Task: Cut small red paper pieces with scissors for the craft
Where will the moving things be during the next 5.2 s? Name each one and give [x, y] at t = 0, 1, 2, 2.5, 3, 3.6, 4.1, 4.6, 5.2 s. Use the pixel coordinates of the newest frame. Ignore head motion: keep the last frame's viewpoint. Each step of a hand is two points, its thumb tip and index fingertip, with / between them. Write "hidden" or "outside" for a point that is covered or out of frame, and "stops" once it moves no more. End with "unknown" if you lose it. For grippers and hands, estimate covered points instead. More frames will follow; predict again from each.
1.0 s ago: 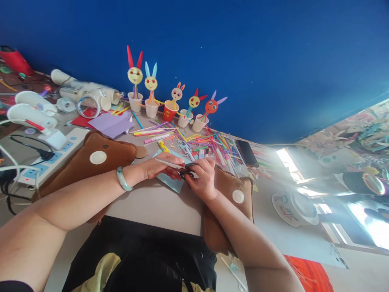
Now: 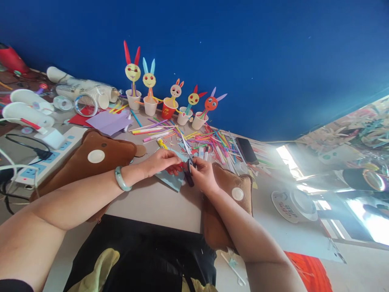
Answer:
black-handled scissors: [189, 156] [190, 154] [189, 155] [191, 155] [185, 163] [182, 162] [184, 163] [187, 159] [186, 158]
small red paper piece: [179, 166] [181, 163] [180, 159] [178, 155] [168, 140] [168, 139] [171, 140] [174, 143] [174, 143]
left hand: [184, 160]/[183, 166] [182, 158]/[177, 163] [182, 156]/[179, 161] [183, 157]/[180, 159] [169, 133]/[168, 139] [169, 133]/[169, 138] [174, 139]/[174, 143] [177, 144]/[174, 149] [177, 143]/[174, 148]
right hand: [187, 163]/[188, 168] [187, 161]/[189, 166] [184, 162]/[187, 167] [184, 161]/[189, 167] [195, 175]/[184, 187] [191, 174]/[184, 187] [195, 172]/[185, 185] [196, 169]/[189, 185] [192, 167]/[191, 183]

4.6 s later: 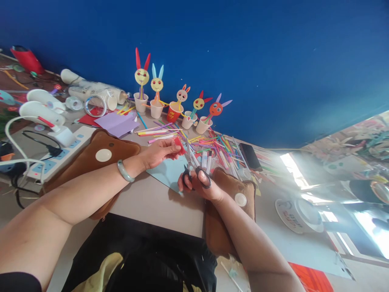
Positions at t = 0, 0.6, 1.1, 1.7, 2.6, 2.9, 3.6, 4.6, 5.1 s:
black-handled scissors: [192, 162] [191, 161] [192, 161] [198, 157] [204, 157] [202, 158] [200, 158] [201, 158] [190, 161]
small red paper piece: [179, 146] [180, 146] [181, 150] [182, 151] [184, 162] [188, 169] [184, 174] [185, 169] [181, 152]
left hand: [183, 147]/[179, 152] [183, 146]/[179, 151] [185, 150]/[181, 155] [185, 152]/[182, 156] [185, 165]/[183, 167] [189, 170]/[187, 169] [189, 174]/[186, 176] [190, 169]/[187, 170] [185, 153]/[181, 155]
right hand: [201, 172]/[193, 188] [197, 170]/[194, 187] [199, 169]/[195, 187] [196, 167]/[195, 179] [192, 165]/[193, 168] [190, 166]/[192, 170] [188, 168]/[191, 171] [189, 166]/[192, 170] [180, 174]/[188, 177]

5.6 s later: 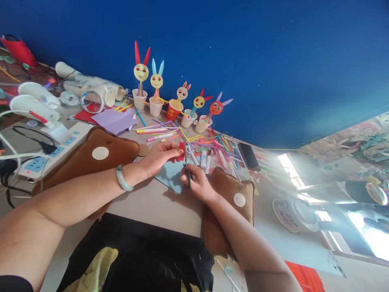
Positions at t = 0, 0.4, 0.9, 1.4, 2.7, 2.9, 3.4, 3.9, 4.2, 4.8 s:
left hand: [184, 152]/[181, 154] [184, 151]/[180, 157] [184, 150]/[180, 154] [183, 149]/[180, 153] [183, 148]/[178, 152] [182, 149]/[178, 152] [181, 148]/[176, 151] [180, 148]/[174, 151] [179, 148]/[174, 151] [176, 148]/[171, 150]

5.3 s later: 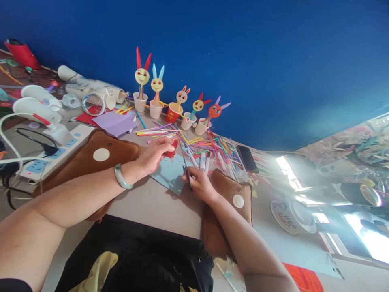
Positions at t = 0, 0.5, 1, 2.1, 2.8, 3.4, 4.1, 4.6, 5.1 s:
black-handled scissors: [185, 164] [205, 159] [198, 172] [195, 162] [187, 163] stops
small red paper piece: [173, 149] [184, 166] [182, 191] [183, 177] [183, 153] stops
left hand: [175, 148]/[169, 150] [188, 167]/[182, 169] [185, 193]/[182, 194] [186, 176]/[183, 180] [184, 152]/[180, 154] stops
right hand: [179, 174]/[189, 181] [192, 172]/[189, 170] [191, 195]/[190, 190] [187, 170]/[191, 173] [184, 179]/[184, 180] stops

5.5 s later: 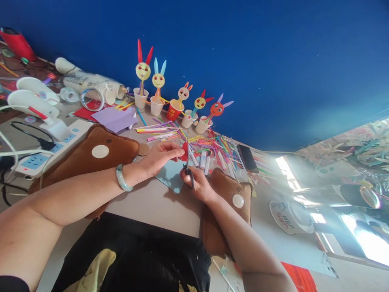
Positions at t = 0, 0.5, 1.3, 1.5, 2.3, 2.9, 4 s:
black-handled scissors: [187, 163] [187, 163] [187, 162] [187, 162] [187, 162] [187, 163] [201, 156]
right hand: [184, 175]/[186, 180] [184, 174]/[186, 180] [184, 174]/[187, 180] [184, 174]/[187, 180] [184, 175]/[187, 180] [183, 176]/[187, 181] [190, 164]/[192, 172]

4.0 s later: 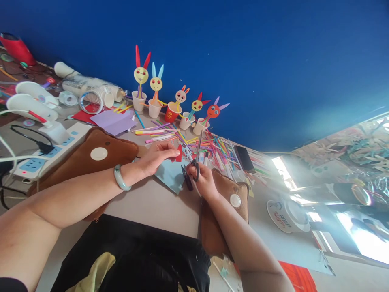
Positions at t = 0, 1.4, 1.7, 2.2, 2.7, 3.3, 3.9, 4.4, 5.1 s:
black-handled scissors: [198, 157] [193, 161] [185, 163] [184, 164] [183, 164] [183, 164] [195, 159] stops
small red paper piece: [178, 153] [180, 160] [179, 156] [179, 156] [179, 155] [179, 155] [181, 157] [184, 163] [184, 168]
left hand: [181, 152]/[176, 157] [182, 157]/[179, 161] [181, 152]/[177, 156] [180, 152]/[176, 157] [180, 152]/[176, 157] [180, 151]/[176, 157] [182, 154]/[179, 159] [184, 161]/[182, 164] [189, 171]/[192, 170]
right hand: [188, 165]/[190, 173] [184, 169]/[187, 174] [182, 174]/[184, 179] [180, 176]/[183, 181] [179, 176]/[183, 182] [178, 175]/[184, 181] [184, 168]/[187, 175] [184, 168]/[188, 173] [187, 172]/[190, 176]

